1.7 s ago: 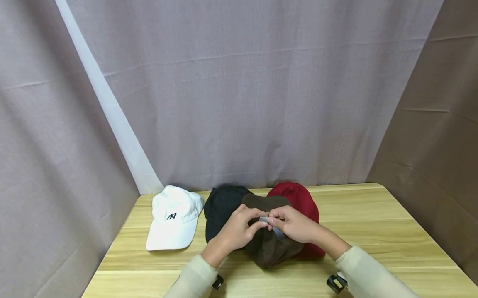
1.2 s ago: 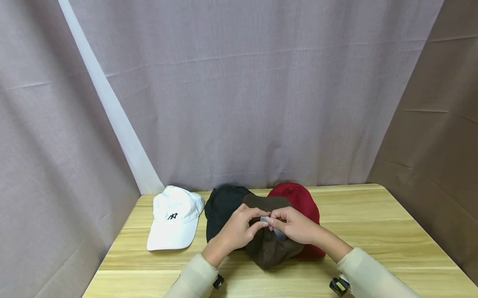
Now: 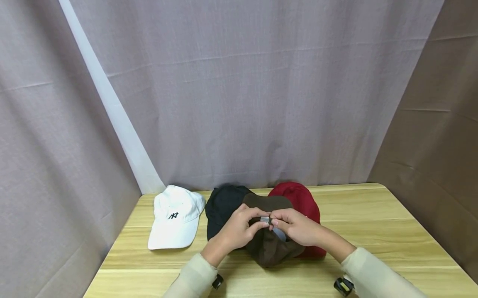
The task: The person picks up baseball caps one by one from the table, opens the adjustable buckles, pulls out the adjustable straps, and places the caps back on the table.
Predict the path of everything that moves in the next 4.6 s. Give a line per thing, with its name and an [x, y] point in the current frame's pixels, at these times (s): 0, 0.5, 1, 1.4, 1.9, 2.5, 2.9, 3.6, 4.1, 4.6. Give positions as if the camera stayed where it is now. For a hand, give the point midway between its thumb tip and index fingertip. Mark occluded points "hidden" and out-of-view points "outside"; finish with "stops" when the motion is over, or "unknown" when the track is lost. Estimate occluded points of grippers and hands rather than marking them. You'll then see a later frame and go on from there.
right hand: [279, 225] [278, 224] [277, 225] [277, 226] [276, 228] [278, 226] [277, 226] [275, 227] [277, 223] [284, 209]

